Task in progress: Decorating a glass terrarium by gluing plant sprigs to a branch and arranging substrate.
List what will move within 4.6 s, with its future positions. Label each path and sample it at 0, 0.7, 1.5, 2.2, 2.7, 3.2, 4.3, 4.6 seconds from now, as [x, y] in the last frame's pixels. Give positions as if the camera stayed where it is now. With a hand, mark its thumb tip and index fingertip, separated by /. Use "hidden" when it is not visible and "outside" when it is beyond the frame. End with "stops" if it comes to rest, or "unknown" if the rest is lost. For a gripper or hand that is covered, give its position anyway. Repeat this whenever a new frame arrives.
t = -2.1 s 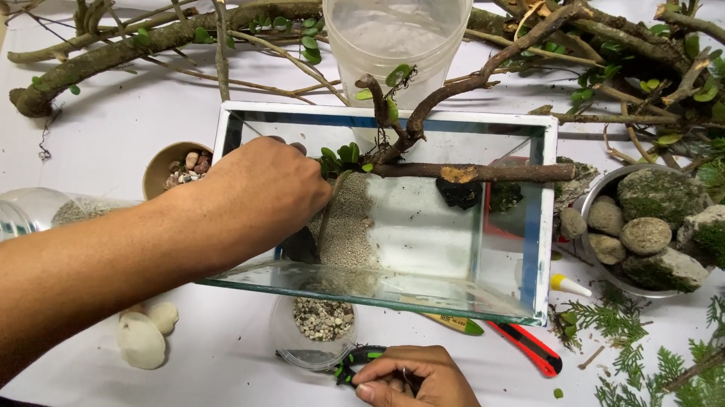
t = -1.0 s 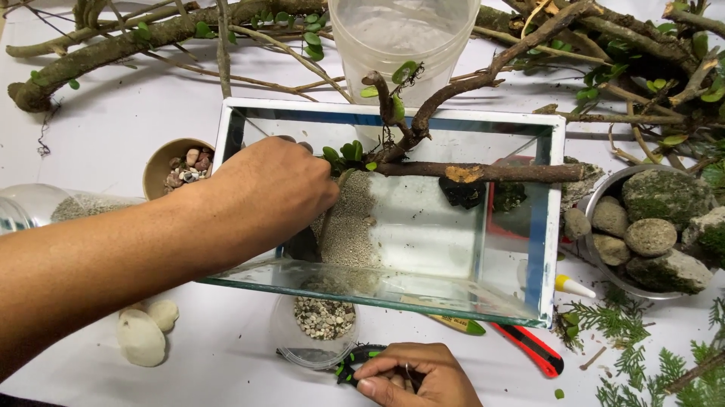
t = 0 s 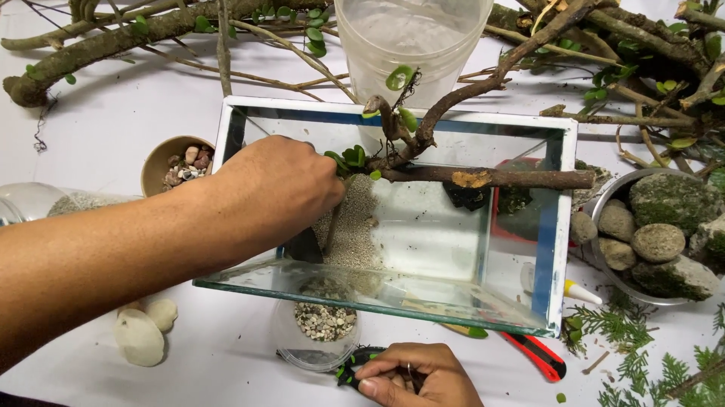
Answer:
left hand: [304, 189]/[305, 202] [252, 225]/[238, 244] [245, 294]/[221, 275] [257, 287]/[231, 268] [261, 287]/[235, 271] stops
right hand: [360, 380]/[355, 378] [394, 372]/[380, 331] [403, 350]/[400, 325] outside outside [649, 147]/[663, 146] outside/[719, 156] [715, 177]/[702, 148]

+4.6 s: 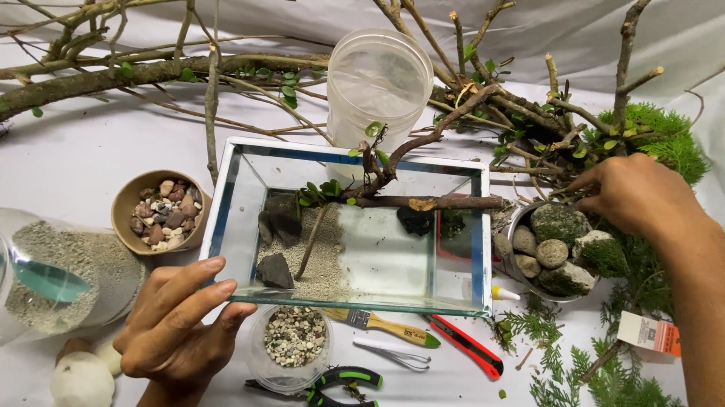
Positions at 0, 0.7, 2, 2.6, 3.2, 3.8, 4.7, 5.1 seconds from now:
thin straight brown twig: hidden hidden [494, 92] hidden hidden [446, 95] [447, 64] [428, 69]
left hand: [249, 303]/[229, 284] [246, 303]/[227, 285] [246, 303]/[227, 287] [229, 322]/[219, 286] [332, 161]/[316, 165] [301, 65]/[302, 59] [390, 65]/[375, 71] [391, 63]/[365, 81]
right hand: [576, 211]/[567, 192] [589, 185]/[592, 174] [500, 108]/[497, 91] [470, 118]/[468, 108] [469, 111]/[461, 104] [479, 109]/[461, 102] [479, 50]/[469, 70] [436, 76]/[432, 79]

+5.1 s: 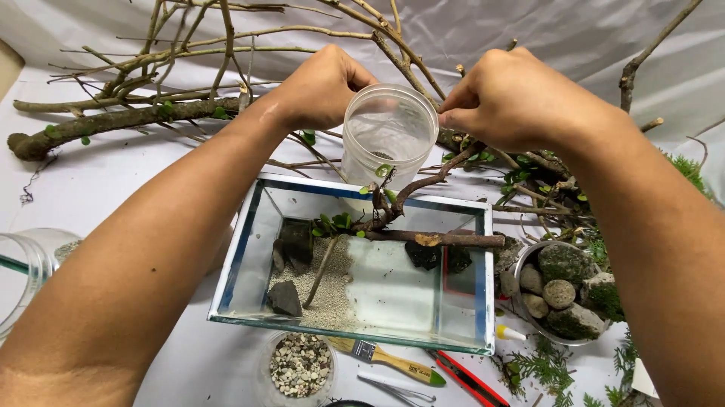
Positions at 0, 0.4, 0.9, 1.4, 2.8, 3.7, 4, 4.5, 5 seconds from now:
thin straight brown twig: [436, 114] [438, 113] [473, 108] [513, 103] [367, 391] [356, 275] [362, 275] [363, 285] [355, 280]
left hand: [402, 109]/[378, 123] [402, 109]/[381, 124] [404, 116]/[367, 127] [368, 106]/[380, 102] [335, 386]/[309, 373] [351, 246]/[348, 236] [351, 252]/[348, 243] [355, 266]/[354, 252] [349, 256]/[351, 241]
right hand: [443, 120]/[440, 123] [449, 118]/[451, 119] [458, 114]/[462, 98] [523, 114]/[513, 82] [405, 405]/[416, 389] [375, 302]/[391, 290] [362, 289]/[368, 295] [372, 283]/[396, 311] [361, 285]/[373, 294]

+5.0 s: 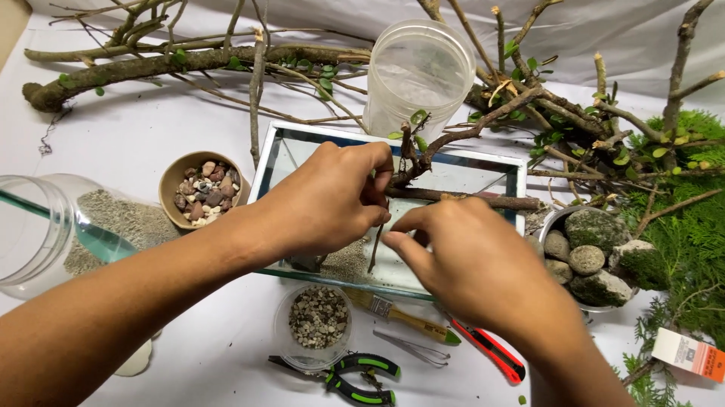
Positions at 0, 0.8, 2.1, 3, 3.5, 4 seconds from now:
thin straight brown twig: [378, 235] [377, 222] [385, 209] [378, 202] [374, 218] [377, 228]
left hand: [373, 211]/[376, 195] [375, 203]/[369, 189] [374, 185]/[379, 183] [349, 194]/[358, 190] [349, 207]/[372, 199] [362, 205]/[375, 198]
right hand: [385, 239]/[396, 250] [417, 242]/[416, 237] [416, 240]/[417, 236] [393, 257]/[389, 239] [391, 259]/[378, 235] [387, 270]/[361, 240]

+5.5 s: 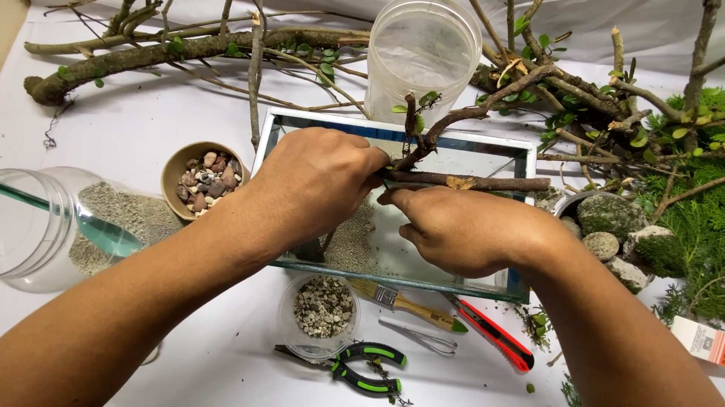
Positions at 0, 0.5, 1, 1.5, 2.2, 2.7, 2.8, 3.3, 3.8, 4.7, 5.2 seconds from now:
thin straight brown twig: [385, 185] [387, 185] [390, 192] stops
left hand: [370, 177]/[361, 176] [355, 178]/[361, 179] [348, 179]/[359, 178] stops
right hand: [408, 229]/[386, 210] [397, 237]/[383, 207] [439, 238]/[410, 201] [570, 281]/[549, 236] [516, 345]/[508, 338] [484, 335]/[493, 310] [481, 337]/[491, 310] [366, 369]/[375, 358] [503, 305]/[519, 323] [538, 283]/[533, 273] [531, 284]/[534, 272]

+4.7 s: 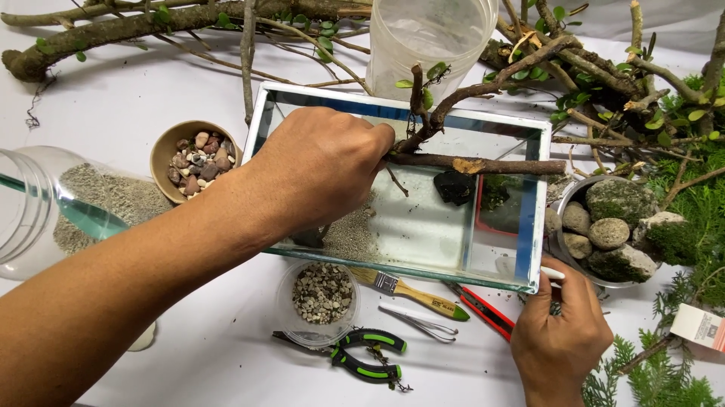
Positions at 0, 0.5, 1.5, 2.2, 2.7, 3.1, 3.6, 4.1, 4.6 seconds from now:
small white glue bottle: [526, 268] [523, 268] [537, 274] [508, 273] [521, 278] [615, 304] [590, 220] [558, 214] [516, 197]
left hand: [348, 159]/[356, 162] [349, 161]/[357, 162] [349, 162]/[355, 163] [350, 160]/[357, 163] [349, 160]/[357, 161] [345, 159]/[357, 160] [346, 155]/[357, 160] [348, 161]/[365, 145] [378, 161]/[352, 190]
right hand: [548, 271]/[541, 261] [540, 272]/[543, 260] [558, 270]/[576, 262] [497, 266]/[522, 276] [501, 286]/[531, 267] [594, 300]/[642, 298] [567, 222]/[627, 201] [533, 213]/[581, 196] [480, 203]/[518, 184]

